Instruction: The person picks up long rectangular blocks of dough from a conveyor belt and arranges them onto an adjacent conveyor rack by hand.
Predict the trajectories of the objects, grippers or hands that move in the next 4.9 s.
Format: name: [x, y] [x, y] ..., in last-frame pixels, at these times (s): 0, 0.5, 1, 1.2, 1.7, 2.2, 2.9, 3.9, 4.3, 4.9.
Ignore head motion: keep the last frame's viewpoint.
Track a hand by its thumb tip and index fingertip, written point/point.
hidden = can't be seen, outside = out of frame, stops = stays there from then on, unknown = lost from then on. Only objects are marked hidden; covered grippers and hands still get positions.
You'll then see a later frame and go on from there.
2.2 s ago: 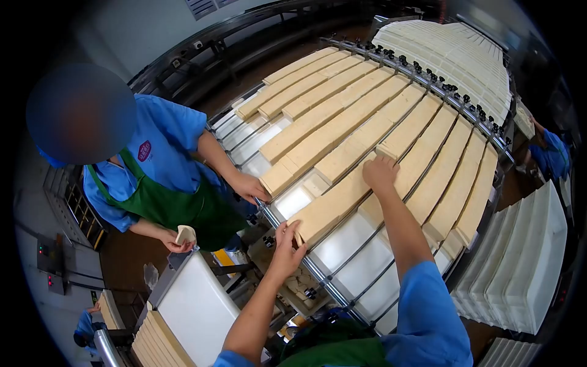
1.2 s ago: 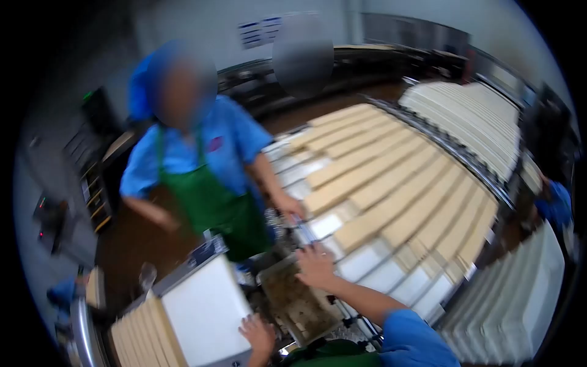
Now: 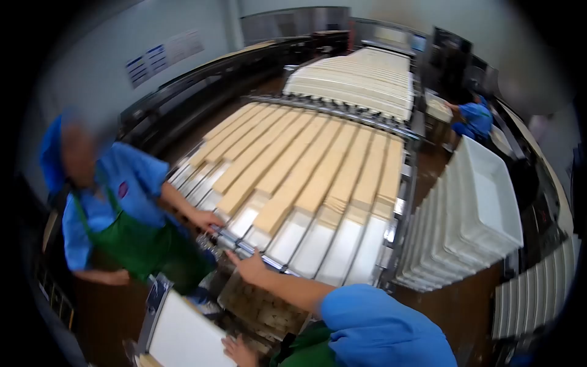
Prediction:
long beige dough block: outside outside outside outside outside outside [211, 320] [374, 248] [367, 245] hidden
left hand: [249, 347]/[236, 339] [249, 337]/[244, 332] [231, 356]/[220, 351] outside outside outside [225, 356]/[202, 346] [363, 305]/[363, 298] [368, 282]/[367, 274] [237, 315]/[219, 310]
right hand: [244, 268]/[228, 251] [253, 258]/[232, 242] [251, 256]/[234, 240] [247, 257]/[240, 238] [182, 350]/[172, 336] [148, 366]/[142, 352] [223, 286]/[240, 267] [382, 201]/[387, 199] [361, 199]/[369, 188] [280, 264]/[274, 246]

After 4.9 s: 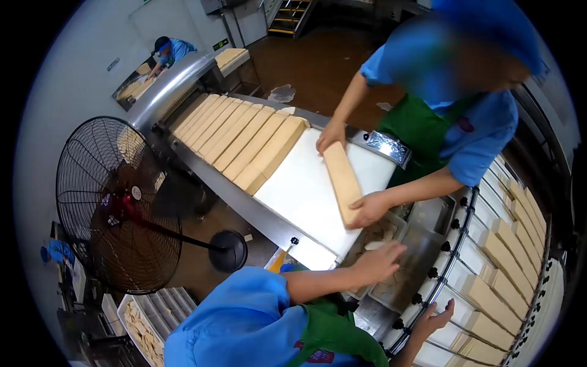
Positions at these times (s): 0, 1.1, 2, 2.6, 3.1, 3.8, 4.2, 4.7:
long beige dough block: [273, 154] [279, 161] [349, 207] [411, 352] [426, 357] [442, 362] stops
left hand: [396, 266]/[402, 247] [252, 193]/[237, 176] [308, 220]/[307, 194] [376, 346]/[404, 341] [392, 353]/[412, 351] [411, 298]/[427, 292] [348, 253]/[352, 242] [344, 254]/[347, 250]
right hand: [436, 306]/[454, 300] [293, 143]/[307, 132] [375, 188]/[399, 196] [442, 357]/[439, 364] [454, 358]/[456, 360] [438, 309]/[459, 306] [418, 291]/[438, 282] [419, 293]/[438, 281]

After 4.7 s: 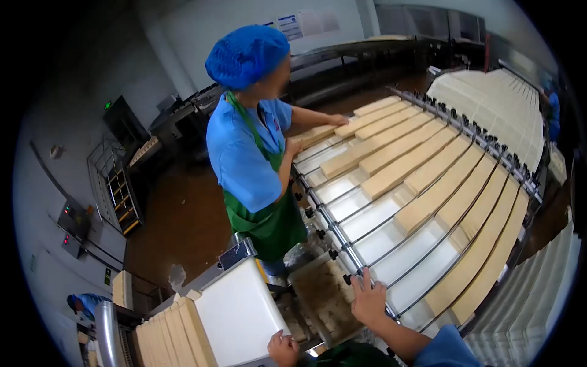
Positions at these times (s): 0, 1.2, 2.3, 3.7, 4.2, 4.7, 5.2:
long beige dough block: [181, 338] [181, 338] [181, 338] [191, 331] [221, 321] [305, 307] [415, 282]
left hand: [292, 340]/[291, 336] [293, 338]/[290, 335] [295, 341]/[294, 335] [213, 356]/[197, 356] [229, 359]/[214, 348] [274, 340]/[258, 320] [374, 328]/[375, 303]
right hand: [357, 299]/[355, 278] [352, 292]/[353, 278] [369, 284]/[360, 266] [180, 313]/[179, 300] [211, 297]/[219, 281] [324, 283]/[353, 272] [449, 238]/[455, 241]

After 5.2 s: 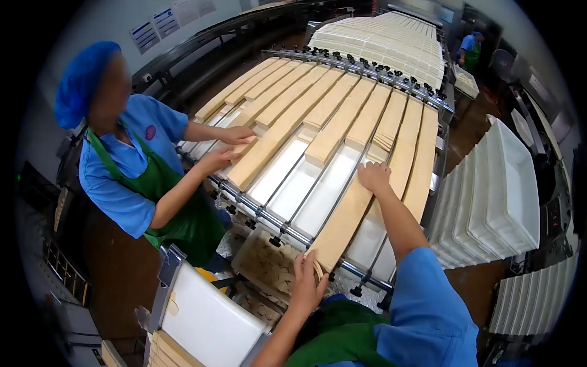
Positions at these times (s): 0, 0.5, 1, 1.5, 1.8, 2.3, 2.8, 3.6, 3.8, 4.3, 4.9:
long beige dough block: [344, 218] [356, 199] [362, 189] [371, 163] [371, 163] hidden hidden hidden hidden hidden hidden
long beige dough block: [187, 366] [187, 366] [187, 366] [187, 366] [187, 366] [187, 366] [187, 366] [194, 357] [197, 347] [225, 297] [256, 188]
left hand: [325, 277]/[311, 253] [341, 248]/[333, 227] [326, 242]/[324, 217] [260, 301]/[243, 298] [270, 320]/[259, 316] [235, 359]/[231, 355] outside outside outside [228, 338]/[207, 334] [241, 230]/[220, 213]
right hand: [361, 165]/[369, 167] [373, 151]/[378, 149] [369, 151]/[380, 139] [363, 145]/[371, 132] [363, 113]/[368, 105] [272, 355]/[267, 354] outside [163, 349]/[158, 335] [165, 332]/[164, 318] [216, 273]/[231, 250] [278, 149]/[293, 143]

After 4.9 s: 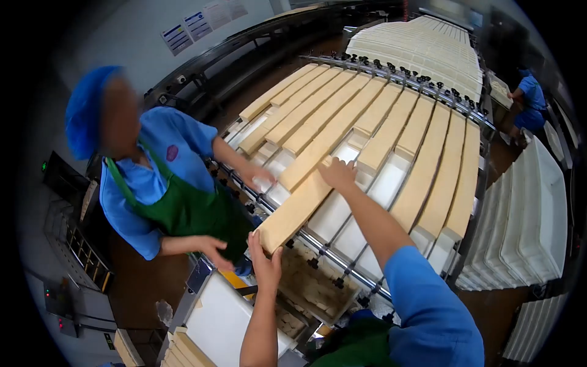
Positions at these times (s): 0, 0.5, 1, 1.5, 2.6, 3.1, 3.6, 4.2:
long beige dough block: [296, 206] [320, 178] [327, 173] [329, 166] hidden hidden hidden hidden
long beige dough block: hidden hidden hidden outside outside outside [213, 348] [313, 280]
small dough scrap: hidden [284, 215] [298, 208] [294, 308] hidden hidden hidden hidden
left hand: [279, 249]/[257, 231] [291, 222]/[280, 203] [298, 212]/[289, 197] [291, 308]/[284, 303] outside outside outside [301, 316]/[274, 298]
right hand: [320, 165]/[336, 160] [343, 140]/[353, 139] [341, 145]/[360, 134] [322, 215]/[322, 193] [217, 357]/[207, 350] [182, 352]/[175, 337] [206, 321]/[211, 299] [348, 218]/[370, 209]

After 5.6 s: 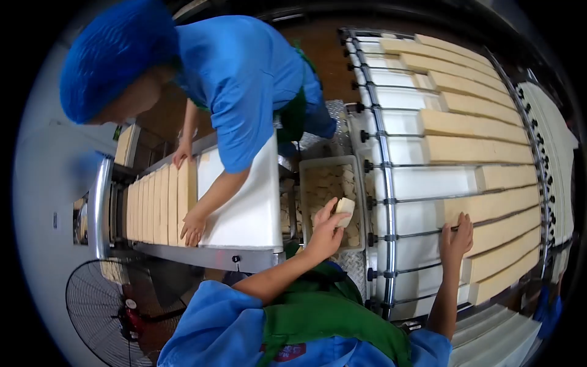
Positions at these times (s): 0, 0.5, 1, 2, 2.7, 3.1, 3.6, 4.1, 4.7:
long beige dough block: [486, 206] [434, 229] hidden hidden hidden hidden hidden hidden hidden
long beige dough block: [174, 204] [174, 204] [174, 204] [216, 196] [367, 188] [447, 184] [454, 179] [454, 179] hidden
left hand: [339, 226]/[346, 214] [259, 234]/[258, 228] [188, 240]/[172, 239] [210, 242]/[199, 226] [316, 210]/[309, 174] [391, 186]/[401, 164] [326, 204]/[320, 183] [205, 224]/[188, 224] [189, 229]/[173, 227]
right hand: [446, 227]/[463, 214] [322, 224]/[323, 206] [210, 208]/[209, 198] [217, 166]/[234, 148] [425, 170]/[447, 182] [460, 175]/[476, 178] [403, 195]/[421, 176] [297, 197]/[301, 192] [194, 182]/[196, 164]

